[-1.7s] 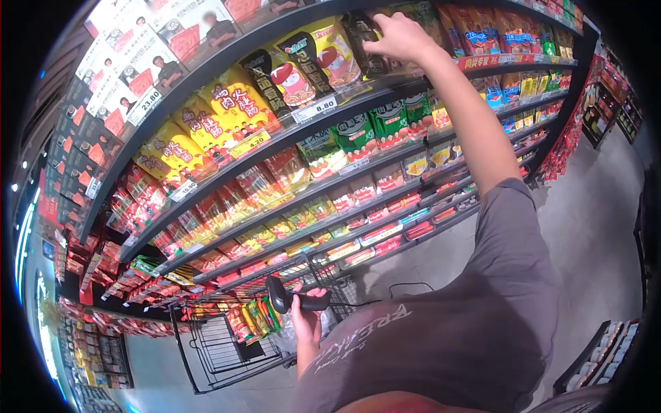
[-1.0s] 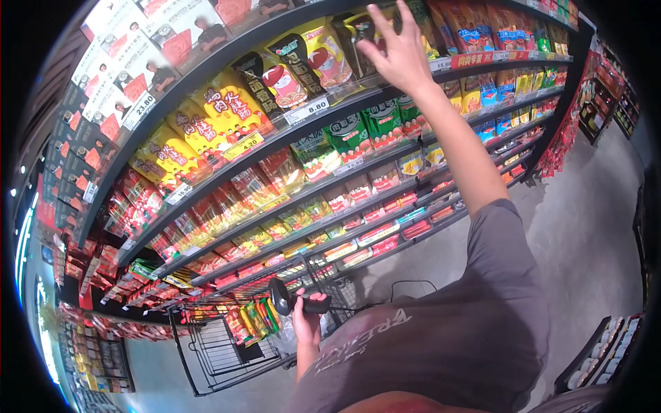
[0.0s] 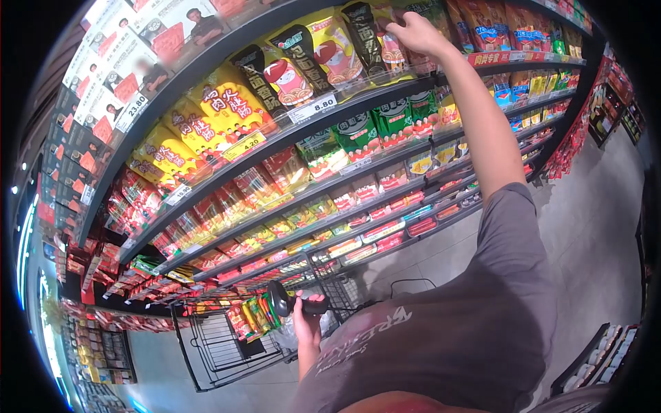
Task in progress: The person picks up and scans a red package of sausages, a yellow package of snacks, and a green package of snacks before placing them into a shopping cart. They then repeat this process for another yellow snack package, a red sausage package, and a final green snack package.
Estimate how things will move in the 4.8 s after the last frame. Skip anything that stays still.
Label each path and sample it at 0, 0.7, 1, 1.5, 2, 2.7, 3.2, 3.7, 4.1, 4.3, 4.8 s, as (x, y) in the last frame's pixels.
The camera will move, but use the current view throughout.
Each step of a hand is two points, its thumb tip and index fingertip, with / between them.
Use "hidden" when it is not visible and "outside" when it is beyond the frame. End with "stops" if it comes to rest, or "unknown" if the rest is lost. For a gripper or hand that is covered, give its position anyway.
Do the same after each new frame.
black barcode scanner: (285, 299) (288, 299) (277, 306) (257, 314) (275, 335) (257, 342) (198, 356) (210, 352) (265, 327) (268, 326) (273, 324)
red sausage package: (240, 321) (240, 321) (240, 321) (240, 321) (233, 314) (215, 314) (176, 339) (182, 330) (104, 271) (101, 243) (101, 235)
left hand: (296, 300)/(302, 292) (301, 300)/(304, 293) (286, 307)/(295, 297) (268, 324)/(268, 312) (244, 322)/(236, 319) (222, 320)/(208, 315) (161, 345)/(167, 320) (169, 335)/(177, 317) (109, 267)/(104, 265) (111, 237)/(99, 251) (115, 228)/(97, 244)
right hand: (387, 26)/(388, 16) (386, 41)/(380, 22) (341, 123)/(337, 107) (272, 336)/(262, 318) (273, 350)/(283, 340) (256, 357)/(264, 344) (203, 368)/(205, 363) (213, 364)/(221, 360) (267, 340)/(271, 335) (269, 339)/(275, 337) (271, 337)/(280, 332)

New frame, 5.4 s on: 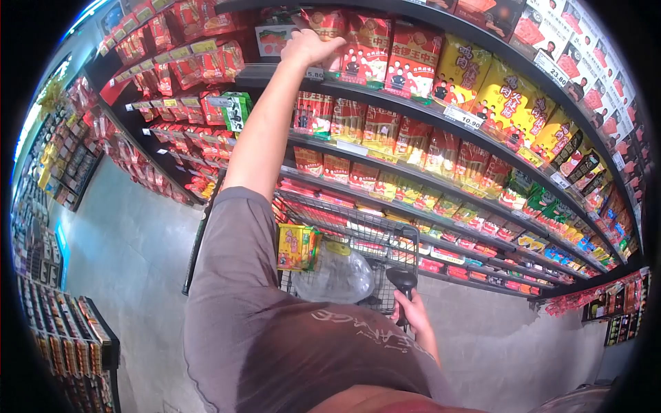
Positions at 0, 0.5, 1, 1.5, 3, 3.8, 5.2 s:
black barcode scanner: (402, 281) (400, 288) (391, 286) (410, 283) (475, 317) (478, 311) (513, 312)
yellow sausage package: (293, 247) (293, 247) (293, 247) (293, 247) (363, 275) (405, 273) (452, 88)
left hand: (345, 46)/(303, 34) (333, 32)/(322, 37) (273, 125)/(268, 105) (238, 297)/(219, 283) (386, 286)/(375, 267) (426, 278)/(442, 264) (523, 133)/(488, 111)
right hand: (395, 293)/(397, 291) (392, 299)/(396, 297) (386, 300)/(396, 292) (404, 294)/(407, 286) (469, 327)/(470, 325) (476, 323)/(474, 317) (513, 321)/(506, 321)

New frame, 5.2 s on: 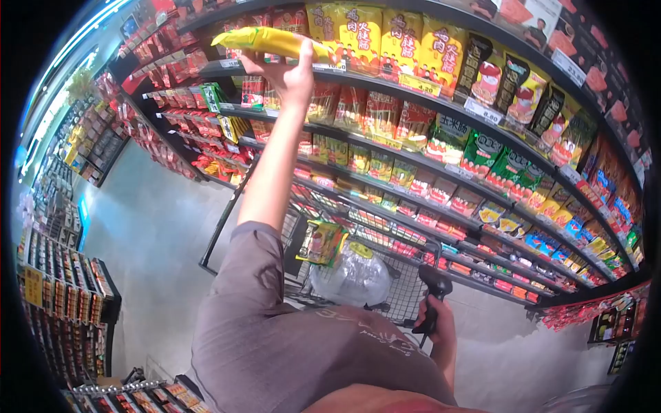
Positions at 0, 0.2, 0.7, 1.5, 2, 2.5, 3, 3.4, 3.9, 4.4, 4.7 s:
black barcode scanner: (435, 285) (421, 276) (414, 270) (414, 282) (422, 286) (455, 308) (478, 317) (487, 315) (491, 319) (503, 289) (522, 275)
yellow sausage package: (274, 43) (284, 28) (321, 30) stops
black and yellow sausage package: (321, 243) (321, 243) (321, 243) (321, 243) (321, 243) (321, 243) (321, 243) (321, 243) (389, 267) (400, 274) (412, 253)
left hand: (314, 45)/(244, 47) (323, 34)/(265, 31) (337, 35)/(310, 16) (333, 85)/(325, 68) (289, 299)/(283, 289) (327, 326)/(317, 311) (369, 338)/(362, 328) (396, 299)/(393, 285) (408, 277)/(395, 257) (412, 276)/(411, 268) (436, 252)/(470, 244)
right hand: (432, 296)/(426, 296) (417, 288)/(413, 288) (408, 279)/(405, 281) (407, 294)/(413, 286) (414, 297)/(418, 291) (446, 318)/(452, 310) (472, 326)/(474, 322) (483, 322)/(484, 320) (487, 330)/(488, 329) (495, 305)/(495, 300) (510, 296)/(510, 282)

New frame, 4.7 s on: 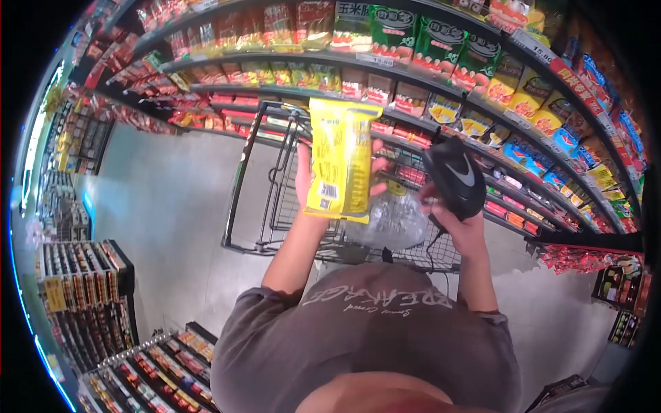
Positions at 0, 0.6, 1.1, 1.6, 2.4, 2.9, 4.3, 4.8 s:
black barcode scanner: (454, 180) (358, 259) (431, 203) (507, 38) outside outside outside outside
black and yellow sausage package: (342, 160) (369, 161) (351, 137) (344, 51) (309, 21) (242, 79) (290, 69) outside
left hand: (302, 146)/(361, 133) (339, 150)/(395, 140) (359, 151)/(393, 119) (380, 35)/(387, 22) outside (272, 58)/(245, 48) (276, 57)/(247, 34) outside
right hand: (433, 210)/(433, 188) (380, 275)/(360, 230) (445, 235)/(427, 223) (506, 77)/(499, 51) outside outside (494, 15)/outside outside

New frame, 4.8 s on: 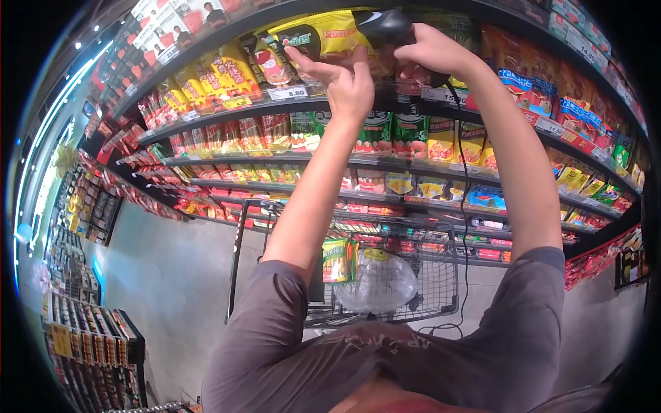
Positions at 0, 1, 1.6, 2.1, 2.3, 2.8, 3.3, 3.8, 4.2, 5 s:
black barcode scanner: (386, 29) (486, 169) (494, 223) (490, 238) (482, 241) (479, 250) (479, 266) (485, 278) (475, 278) (469, 293)
black and yellow sausage package: (320, 35) (355, 38) (367, 43) (367, 49) (374, 53) (372, 51) (359, 35) (349, 36) (354, 43) (354, 43)
green corn sausage package: (423, 55) (423, 55) (423, 55) (423, 55) (423, 55) (423, 55) (423, 55) (423, 55) (434, 44) (439, 44)
left hand: (360, 52)/(285, 53) (391, 62)/(331, 40) (381, 66)/(398, 32) (384, 73)/(403, 40) (391, 71)/(412, 41) (380, 74)/(403, 52) (414, 68)/(413, 54) (391, 65)/(390, 56) (451, 69)/(443, 40) (458, 77)/(457, 30)
right hand: (399, 52)/(392, 46) (474, 200)/(474, 173) (483, 245)/(483, 219) (478, 256)/(480, 239) (472, 258)/(474, 242) (468, 266)/(470, 256) (467, 281)/(467, 270) (471, 292)/(472, 282) (463, 292)/(462, 287) (458, 305)/(458, 300)

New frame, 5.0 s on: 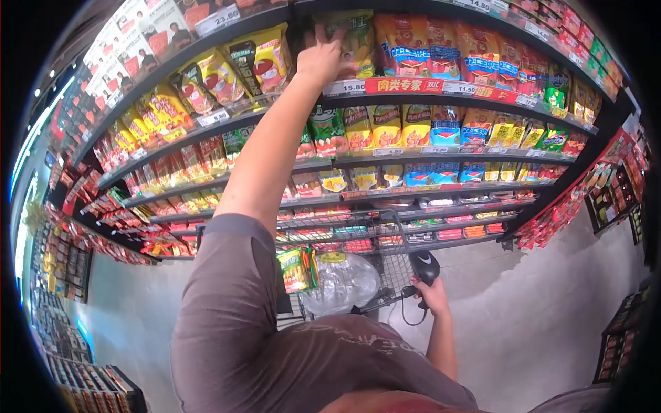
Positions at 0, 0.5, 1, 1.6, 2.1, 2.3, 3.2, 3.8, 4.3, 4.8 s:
black barcode scanner: (424, 268) (421, 277) (386, 296) (397, 299) (393, 274) (360, 284) (431, 303) (477, 208) (468, 215) (465, 223)
green corn sausage package: (293, 271) (293, 271) (289, 265) (298, 267) (280, 262) (254, 287) (309, 280) (326, 32) (324, 45) (336, 46)
green corn sausage package: (333, 43) hidden hidden hidden hidden hidden (365, 58) hidden hidden hidden
left hand: (356, 68)/(347, 27) (334, 102)/(329, 73) (301, 270)/(289, 268) (310, 276)/(290, 268) (279, 272)/(274, 255) (225, 292)/(263, 262) (305, 306)/(312, 264) (390, 45)/(302, 32) (371, 54)/(311, 27) (374, 32)/(319, 8)
right hand: (415, 282)/(415, 277) (410, 289)/(410, 288) (379, 309)/(386, 309) (390, 312)/(395, 313) (387, 291)/(392, 289) (362, 302)/(358, 299) (435, 326)/(424, 324) (476, 224)/(476, 227) (467, 230)/(468, 232) (465, 236)/(467, 239)

